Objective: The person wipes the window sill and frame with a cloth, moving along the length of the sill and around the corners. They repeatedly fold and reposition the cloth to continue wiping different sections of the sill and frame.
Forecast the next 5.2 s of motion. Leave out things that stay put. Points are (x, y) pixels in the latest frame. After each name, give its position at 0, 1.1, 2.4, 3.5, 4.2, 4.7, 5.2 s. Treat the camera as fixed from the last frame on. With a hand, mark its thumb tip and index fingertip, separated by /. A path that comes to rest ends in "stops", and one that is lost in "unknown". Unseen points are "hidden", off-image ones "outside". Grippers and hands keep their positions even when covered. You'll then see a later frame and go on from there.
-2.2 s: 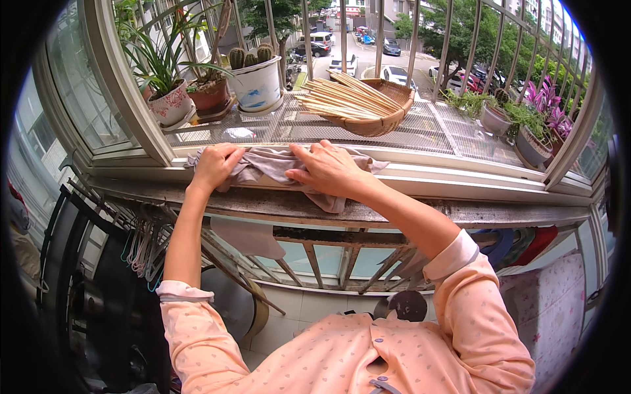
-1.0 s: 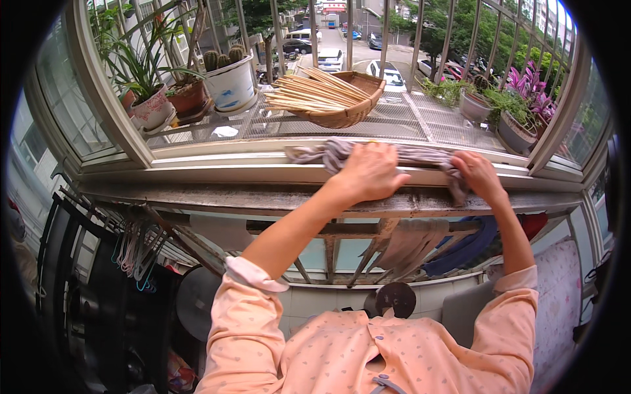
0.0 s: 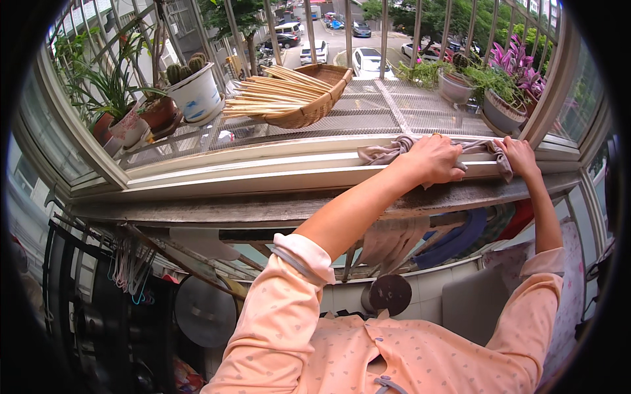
grey cloth: (463, 149) (466, 147) (182, 173) (178, 173) (264, 156) (369, 148) (299, 150)
left hand: (458, 177)/(454, 153) (462, 174)/(456, 153) (150, 168)/(149, 172) (152, 169)/(149, 177) (247, 161)/(233, 170) (366, 159)/(344, 160) (263, 146)/(248, 155)
right hand: (501, 145)/(501, 141) (489, 140)/(502, 147) (194, 196)/(190, 162) (194, 192)/(194, 170) (321, 174)/(323, 149) (444, 151)/(444, 144) (352, 161)/(371, 154)

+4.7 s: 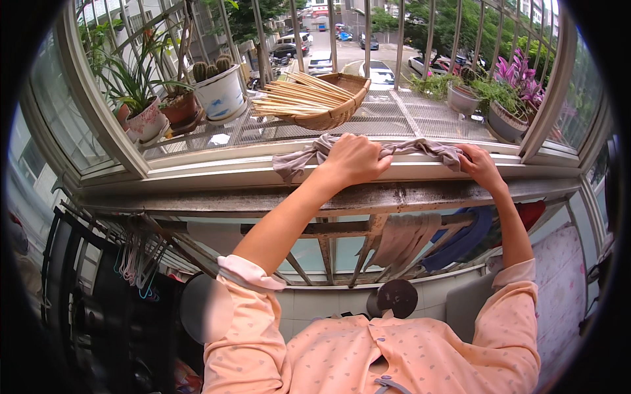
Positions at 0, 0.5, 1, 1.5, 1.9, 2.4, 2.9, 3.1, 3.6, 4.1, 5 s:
grey cloth: (389, 150) (326, 149) (211, 168) (207, 168) (229, 161) (358, 147) (461, 153) (463, 149) (462, 148) (448, 147) (258, 150)
left hand: (388, 158)/(368, 159) (292, 144)/(277, 152) (166, 158)/(165, 163) (174, 159)/(171, 163) (208, 154)/(201, 160) (347, 158)/(330, 156) (460, 170)/(455, 157) (463, 167)/(461, 152) (464, 161)/(458, 155) (442, 154)/(432, 155) (227, 145)/(221, 157)
right hand: (454, 154)/(454, 148) (375, 160)/(391, 156) (219, 192)/(222, 159) (212, 184)/(228, 164) (238, 179)/(264, 160) (418, 149)/(428, 154) (501, 145)/(505, 152) (501, 146)/(506, 154) (495, 146)/(502, 156) (474, 147)/(482, 152) (299, 159)/(315, 158)

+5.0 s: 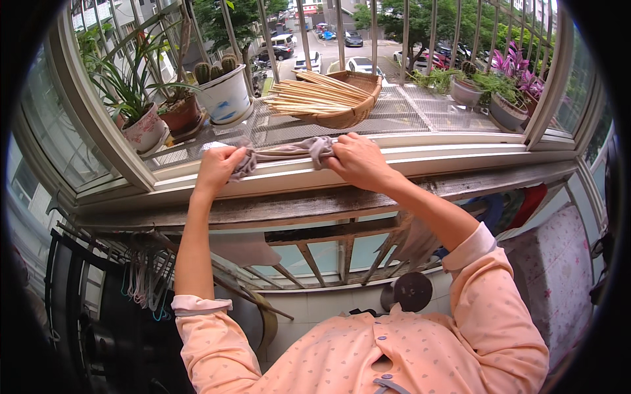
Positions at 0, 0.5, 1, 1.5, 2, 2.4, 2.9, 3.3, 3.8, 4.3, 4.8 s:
grey cloth: (281, 153) (243, 161) (266, 165) (393, 150) (471, 144) (479, 143) (406, 149) (293, 167) (213, 182) (214, 184) (259, 177)
left hand: (246, 149)/(238, 162) (205, 141)/(211, 146) (220, 155)/(214, 168) (381, 170)/(366, 160) (488, 181)/(481, 155) (488, 171)/(479, 154) (386, 155)/(370, 163) (226, 172)/(220, 182) (164, 181)/(161, 190) (164, 182)/(163, 189) (213, 174)/(210, 180)
right hand: (327, 160)/(342, 157) (261, 191)/(261, 177) (298, 184)/(304, 169) (455, 162)/(456, 153) (516, 147)/(516, 145) (516, 148)/(516, 148) (449, 154)/(455, 154) (330, 180)/(341, 167) (234, 194)/(238, 183) (242, 189)/(239, 182) (305, 180)/(299, 172)

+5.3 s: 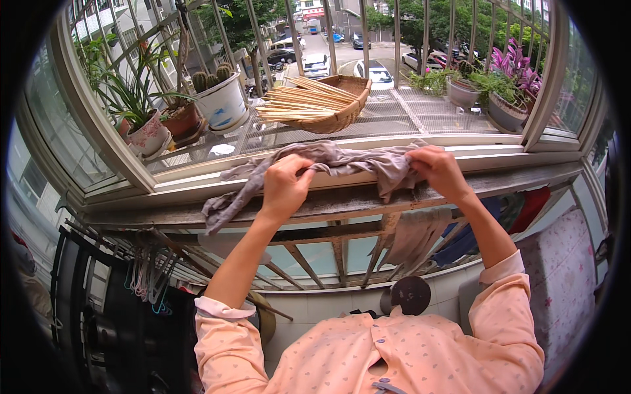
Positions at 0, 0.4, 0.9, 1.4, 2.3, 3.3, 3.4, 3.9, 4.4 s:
grey cloth: (330, 161) (380, 118) (331, 173) (420, 164) (482, 158) (401, 160) (404, 159) (411, 157) (411, 159)
left hand: (313, 167)/(311, 164) (329, 66)/(329, 56) (294, 159)/(295, 149) (405, 165)/(394, 147) (472, 165)/(473, 145) (359, 140)/(348, 136) (360, 139)/(349, 135) (362, 137)/(349, 138) (364, 140)/(349, 145)
right hand: (413, 161)/(407, 151) (443, 115)/(436, 101) (335, 183)/(327, 155) (437, 156)/(428, 144) (494, 150)/(486, 141) (418, 150)/(414, 138) (418, 149)/(415, 137) (424, 146)/(422, 136) (422, 148)/(421, 140)

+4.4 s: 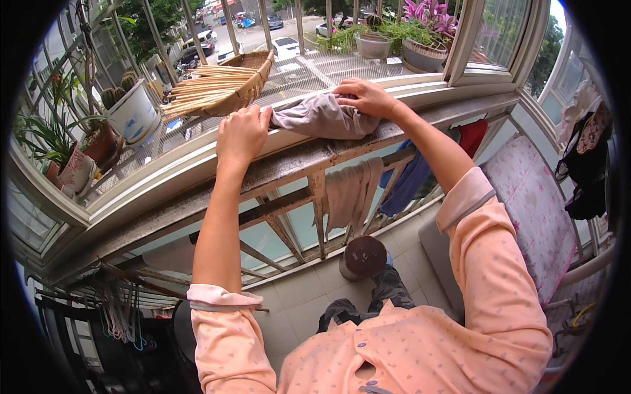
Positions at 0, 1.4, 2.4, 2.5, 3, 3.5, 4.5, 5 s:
grey cloth: (323, 116) (419, 90) (408, 96) (407, 97) (412, 101) (413, 104) outside outside
left hand: (268, 109)/(256, 118) (342, 96)/(325, 89) (298, 97)/(279, 104) (293, 100)/(276, 112) (317, 117)/(297, 117) (324, 130)/(298, 125) outside outside
right hand: (334, 103)/(332, 96) (433, 80)/(418, 68) (397, 81)/(393, 79) (399, 81)/(396, 79) (411, 89)/(406, 85) (407, 90)/(406, 89) outside outside

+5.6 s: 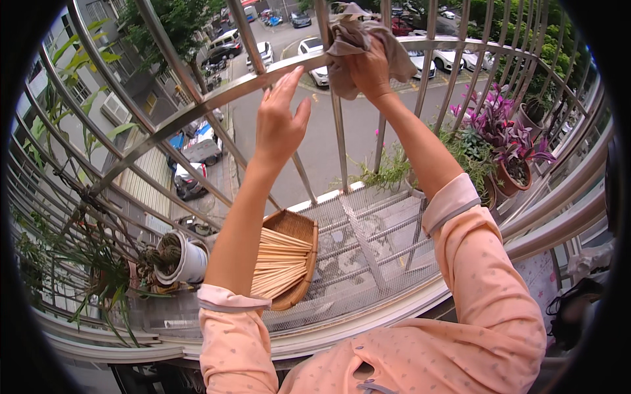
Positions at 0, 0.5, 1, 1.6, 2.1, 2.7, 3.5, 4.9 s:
grey cloth: (360, 51) (345, 206) (350, 276) (357, 281) (359, 280) (358, 279) (328, 286) (309, 291)
woven bamboo basket: (282, 259) (282, 259) (284, 259) (252, 284) (255, 285) (260, 279) stops
bunch of wooden chopsticks: (276, 261) (276, 261) (266, 263) (233, 289) (234, 288) (238, 282) stops
left hand: (301, 102)/(296, 74) (257, 308)/(255, 303) (280, 298)/(279, 293) (255, 324)/(251, 318) (250, 323)/(245, 316) (248, 320)/(243, 312) (250, 316)/(249, 308) (246, 281)/(245, 280)
right hand: (343, 50)/(344, 34) (361, 177)/(354, 177) (351, 256)/(346, 261) (355, 269)/(351, 270) (359, 266)/(356, 267) (359, 263)/(355, 264) (321, 272)/(319, 276) (287, 285)/(288, 288)

